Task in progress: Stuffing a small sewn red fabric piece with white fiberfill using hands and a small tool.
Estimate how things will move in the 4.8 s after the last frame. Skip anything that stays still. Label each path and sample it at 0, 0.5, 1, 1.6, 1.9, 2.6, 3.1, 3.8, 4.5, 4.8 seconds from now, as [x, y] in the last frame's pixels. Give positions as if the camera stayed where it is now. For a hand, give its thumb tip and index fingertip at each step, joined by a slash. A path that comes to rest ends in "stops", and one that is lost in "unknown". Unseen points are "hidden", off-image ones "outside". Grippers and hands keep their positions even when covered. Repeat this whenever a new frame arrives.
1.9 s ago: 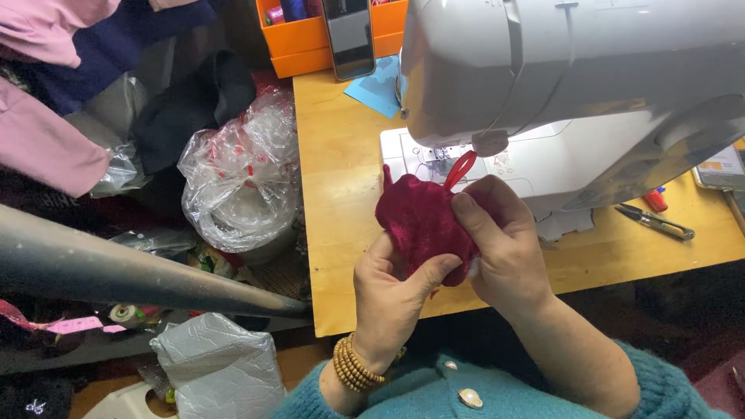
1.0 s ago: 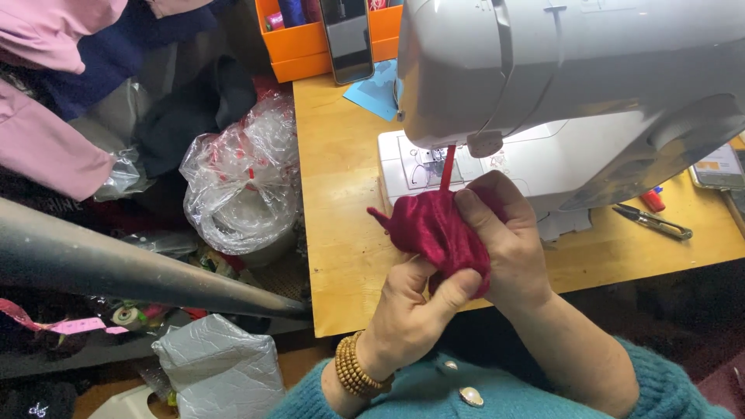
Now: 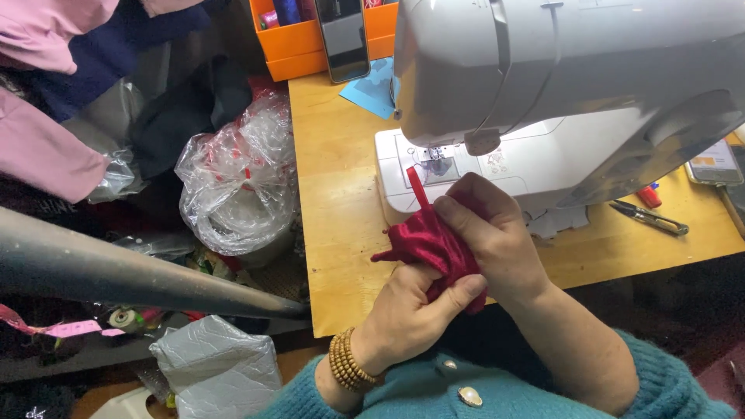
red velvet sewn piece with ribbon loop: [433, 248] [411, 228] [403, 223] [395, 219] [370, 210] [376, 215] [324, 221] [397, 238] [377, 219] [392, 221]
small tuft of white fiberfill: [470, 259] [462, 252] [449, 242] [469, 219] [449, 233] [411, 261] [395, 280] hidden hidden hidden
left hand: [480, 283]/[477, 295] [448, 257]/[455, 253] [426, 246]/[432, 264] [401, 235]/[415, 216] [380, 228]/[394, 220] [364, 237]/[383, 222] [328, 240]/[345, 234] [429, 265]/[426, 284] [402, 242]/[405, 228] [414, 244]/[417, 223]
right hand: [440, 201]/[444, 214] [435, 204]/[424, 201] [513, 179]/[461, 192] [469, 223]/[478, 222] [434, 255]/[417, 246] [415, 266]/[411, 255] [399, 265]/[394, 239] [413, 217]/[402, 210] [421, 239]/[417, 235] [421, 249]/[414, 227]

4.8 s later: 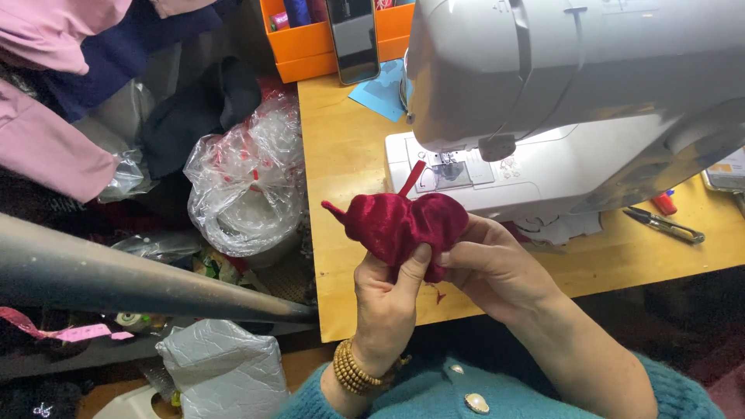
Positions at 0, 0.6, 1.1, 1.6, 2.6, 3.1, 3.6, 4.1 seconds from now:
red velvet sewn piece with ribbon loop: [404, 227] [402, 225] [396, 225] [417, 239] [403, 230] [409, 226] [429, 244] [418, 229]
left hand: [427, 252]/[429, 229] [421, 245]/[427, 225] [410, 242]/[418, 225] [441, 257]/[435, 285] [416, 234]/[429, 227] [427, 240]/[432, 233] [471, 270]/[477, 290] [450, 254]/[449, 240]
right hand: [434, 256]/[427, 233] [431, 250]/[416, 234] [426, 259]/[409, 233] [442, 213]/[440, 206] [438, 253]/[438, 230] [459, 242]/[443, 236] [442, 219]/[437, 215] [453, 208]/[447, 194]

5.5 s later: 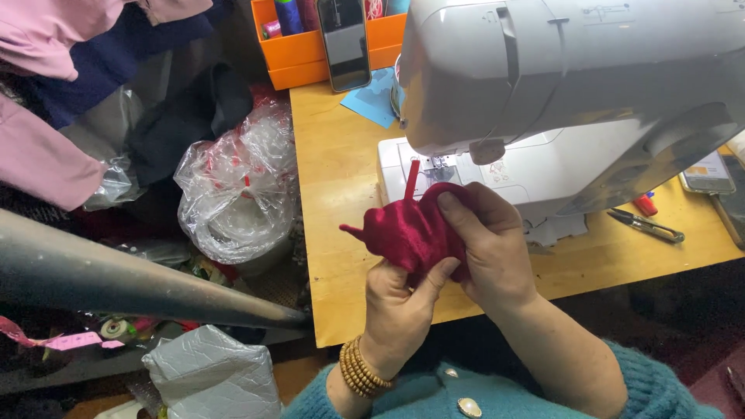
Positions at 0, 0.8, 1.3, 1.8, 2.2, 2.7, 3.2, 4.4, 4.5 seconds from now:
red velvet sewn piece with ribbon loop: [417, 233] [414, 243] [400, 218] [399, 222] [408, 238] [406, 226] [443, 262] [447, 257] [445, 267]
left hand: [453, 263]/[440, 282] [451, 272]/[444, 279] [420, 242]/[428, 240] [423, 249]/[427, 239] [435, 262]/[428, 279] [418, 255]/[406, 229] [439, 260]/[447, 245] [474, 311]/[466, 293] [469, 326]/[436, 322]
right hand: [447, 198]/[439, 192] [426, 203]/[425, 213] [436, 235]/[421, 245] [434, 251]/[426, 253] [447, 208]/[420, 223] [463, 202]/[437, 202] [433, 219]/[426, 218] [430, 206]/[429, 224] [418, 222]/[413, 239]

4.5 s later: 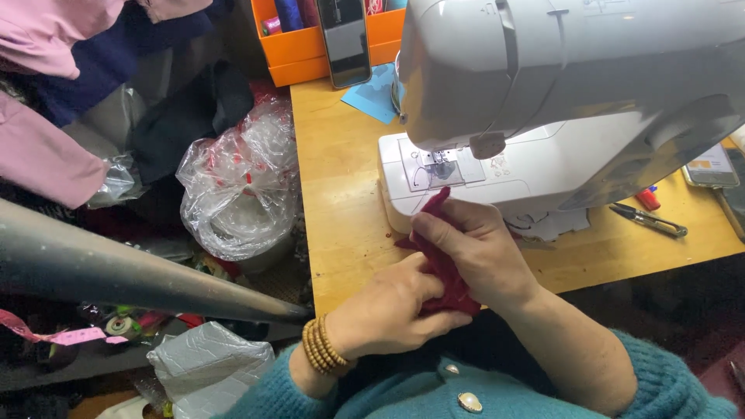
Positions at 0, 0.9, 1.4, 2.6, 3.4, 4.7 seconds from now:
red velvet sewn piece with ribbon loop: [443, 263] [435, 252] [429, 236] [445, 264] [394, 245] [423, 267]
left hand: [468, 322]/[435, 318] [462, 294]/[438, 308] [377, 235]/[403, 245] [379, 252]/[390, 246] [392, 250]/[393, 257] [385, 237]/[376, 200]
right hand: [416, 218]/[411, 235] [428, 212]/[429, 221] [465, 208]/[451, 207] [465, 230]/[443, 219] [454, 253]/[455, 247] [448, 249]/[450, 245]

